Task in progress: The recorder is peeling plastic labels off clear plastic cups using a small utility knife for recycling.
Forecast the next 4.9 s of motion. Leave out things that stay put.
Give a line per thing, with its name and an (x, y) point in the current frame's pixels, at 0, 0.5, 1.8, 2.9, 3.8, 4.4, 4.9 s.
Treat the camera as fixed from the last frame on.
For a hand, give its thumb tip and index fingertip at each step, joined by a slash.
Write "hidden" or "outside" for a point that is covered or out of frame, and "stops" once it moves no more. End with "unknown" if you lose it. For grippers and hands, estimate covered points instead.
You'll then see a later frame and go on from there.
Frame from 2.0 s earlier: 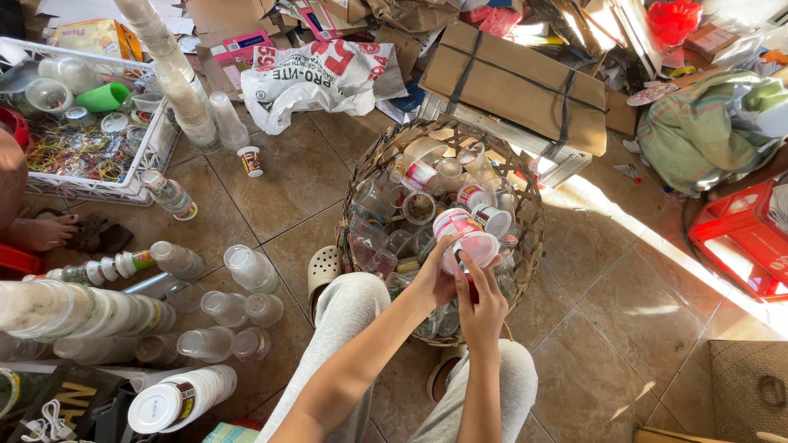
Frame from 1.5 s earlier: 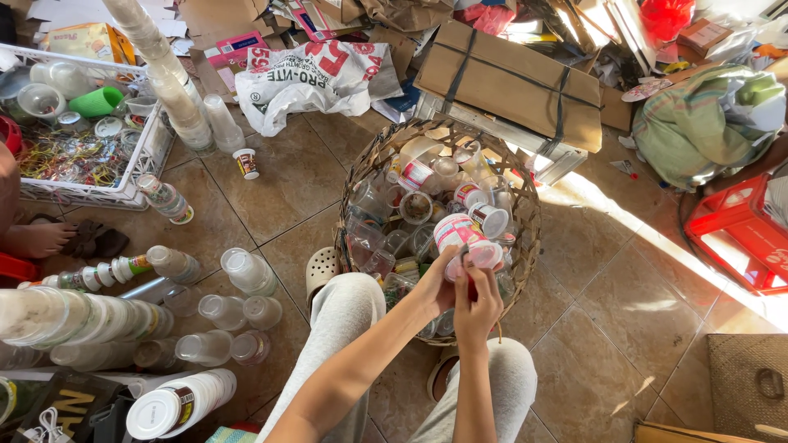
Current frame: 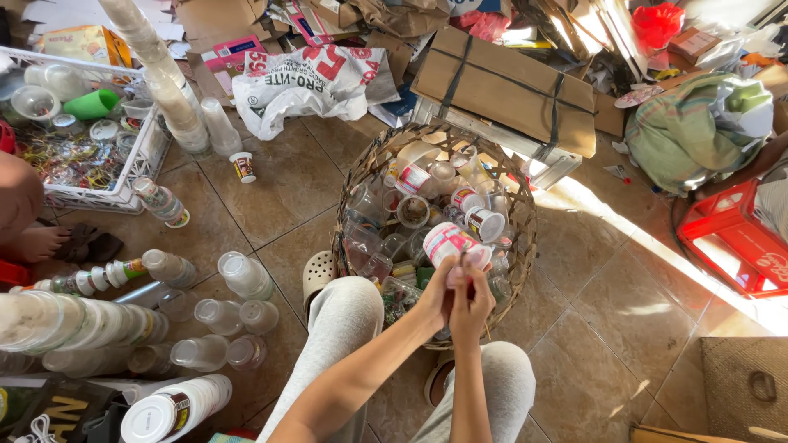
left hand: (458, 251)/(478, 267) (465, 250)/(479, 264) (469, 264)/(467, 269) (456, 246)/(455, 276) (455, 260)/(473, 269) (470, 261)/(466, 261) (463, 258)/(471, 264)

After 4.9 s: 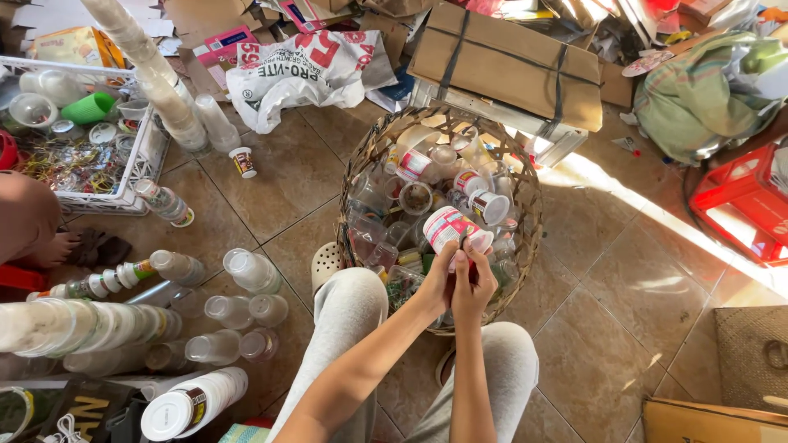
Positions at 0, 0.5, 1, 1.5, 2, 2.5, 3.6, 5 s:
white plastic cup with pink label: (456, 233) (453, 234) (457, 236) (459, 236) (460, 219) (436, 212) (431, 207) (461, 231)
red utility knife: (472, 271) (476, 272) (476, 266) (475, 274) (475, 283) (493, 282) (498, 267) (478, 270)
left hand: (462, 235)/(471, 242) (463, 237)/(472, 244) (469, 241)/(471, 242) (470, 239)/(478, 249) (451, 214)/(464, 219) (437, 198)/(437, 205) (437, 193)/(427, 199) (472, 235)/(454, 231)
right hand: (458, 254)/(461, 243) (464, 253)/(467, 241) (461, 254)/(465, 242) (465, 253)/(469, 240) (487, 253)/(481, 241) (522, 251)/(491, 233) (474, 254)/(474, 254) (469, 248)/(472, 231)

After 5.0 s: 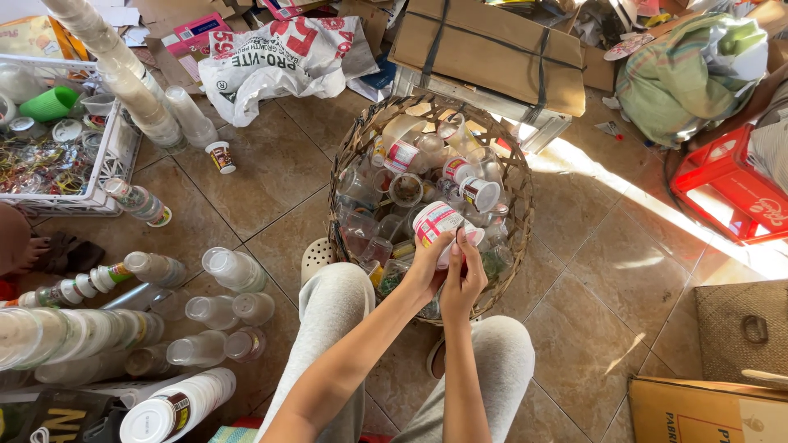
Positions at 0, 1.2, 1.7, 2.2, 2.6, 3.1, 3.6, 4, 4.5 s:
white plastic cup with pink label: (446, 229) (437, 226) (439, 229) (444, 233) (431, 216) (441, 224) stops
red utility knife: (464, 268) (473, 278) (489, 271) (493, 275) (497, 279) (506, 280) (503, 279) (471, 276) (469, 270)
left hand: (457, 233)/(438, 229) (453, 227)/(431, 221) (461, 237)/(436, 223) (465, 241)/(444, 229) (432, 209)/(429, 206) (433, 203)/(452, 214) (438, 211)/(450, 218) (443, 220)/(450, 217) (455, 234)/(443, 229)
right hand: (454, 246)/(457, 230) (456, 258)/(451, 245) (480, 254)/(477, 238) (480, 246)/(483, 230) (532, 255)/(530, 229) (551, 260)/(534, 270) (547, 257)/(531, 259) (460, 256)/(459, 240) (463, 252)/(467, 236)

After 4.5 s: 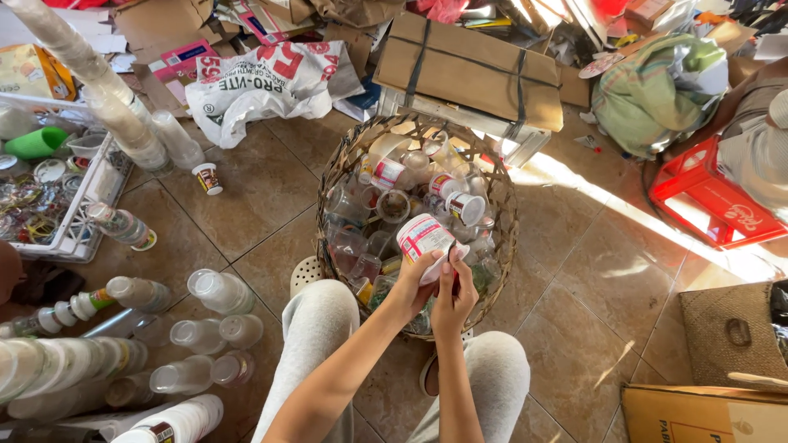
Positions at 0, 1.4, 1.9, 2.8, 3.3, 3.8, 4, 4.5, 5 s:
left hand: (440, 250)/(429, 245) (426, 247)/(445, 250) (434, 246)/(438, 245) (456, 259)/(427, 245) (439, 241)/(425, 240) (442, 252)/(426, 251) (440, 253)/(422, 253) (436, 248)/(424, 249) (431, 250)/(423, 247)
right hand: (448, 267)/(452, 251) (445, 267)/(448, 247) (453, 262)/(458, 241) (473, 263)/(479, 245) (451, 260)/(457, 240) (438, 261)/(439, 240) (441, 259)/(444, 238) (448, 268)/(449, 247) (432, 274)/(430, 253)

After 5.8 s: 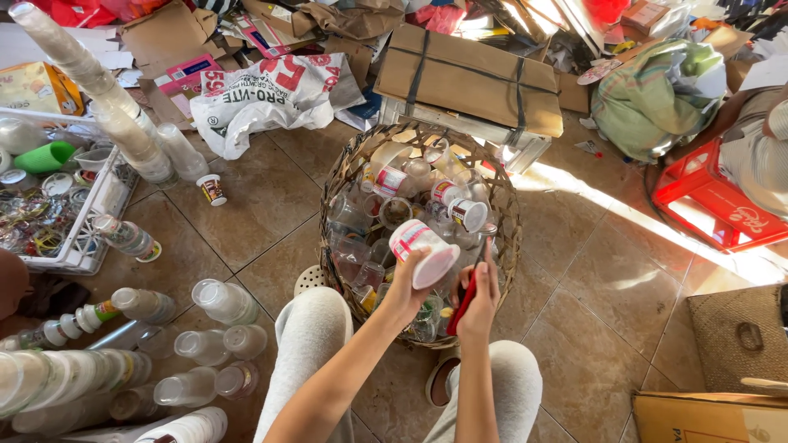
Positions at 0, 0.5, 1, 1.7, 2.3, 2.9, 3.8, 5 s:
white plastic cup with pink label: (424, 252) (405, 239) (407, 240) (403, 238) (401, 235) (402, 235) (432, 252) (400, 230)
red utility knife: (469, 293) (470, 312) (470, 307) (476, 306) (480, 288) (482, 288) (484, 289) (459, 295)
left hand: (427, 249)/(417, 245) (407, 233)/(406, 233) (407, 232)/(408, 235) (401, 227)/(408, 233) (396, 223)/(407, 229) (397, 224)/(407, 229) (420, 230)/(436, 242) (376, 215)/(401, 219)
right hand: (486, 267)/(486, 244) (504, 268)/(488, 290) (498, 267)/(477, 260) (493, 269)/(468, 259) (456, 279)/(455, 277) (454, 280)/(460, 278) (457, 267)/(465, 265) (449, 281)/(454, 260)

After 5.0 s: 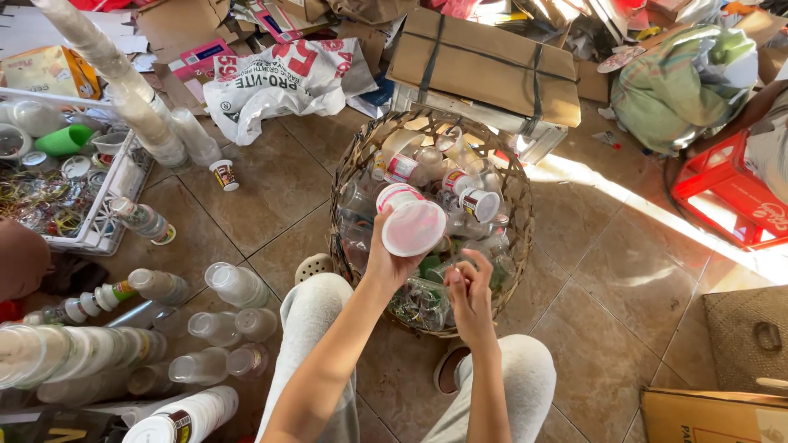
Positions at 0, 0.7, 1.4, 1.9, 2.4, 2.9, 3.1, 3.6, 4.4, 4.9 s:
white plastic cup with pink label: (410, 219) (404, 219) (408, 220) (408, 221) (415, 223) (417, 225) (412, 229) (419, 238) (423, 243) (403, 225)
red utility knife: (469, 287) (452, 290) (455, 290) (455, 290) (454, 288) (460, 288) (457, 288) (468, 287) (473, 283) (476, 282)
left hand: (386, 204)/(411, 208) (373, 200)/(407, 203) (376, 201)/(410, 206) (375, 201)/(410, 206) (387, 206)/(420, 212) (396, 213)/(416, 213) (378, 205)/(412, 208) (398, 212)/(421, 217) (407, 211)/(426, 219) (386, 206)/(403, 209)
right hand: (459, 271)/(465, 251) (435, 278)/(427, 259) (438, 278)/(429, 260) (437, 280)/(429, 262) (438, 277)/(433, 259) (443, 274)/(440, 256) (439, 275)/(435, 256) (450, 271)/(447, 256) (457, 268)/(457, 251) (467, 270)/(466, 247)

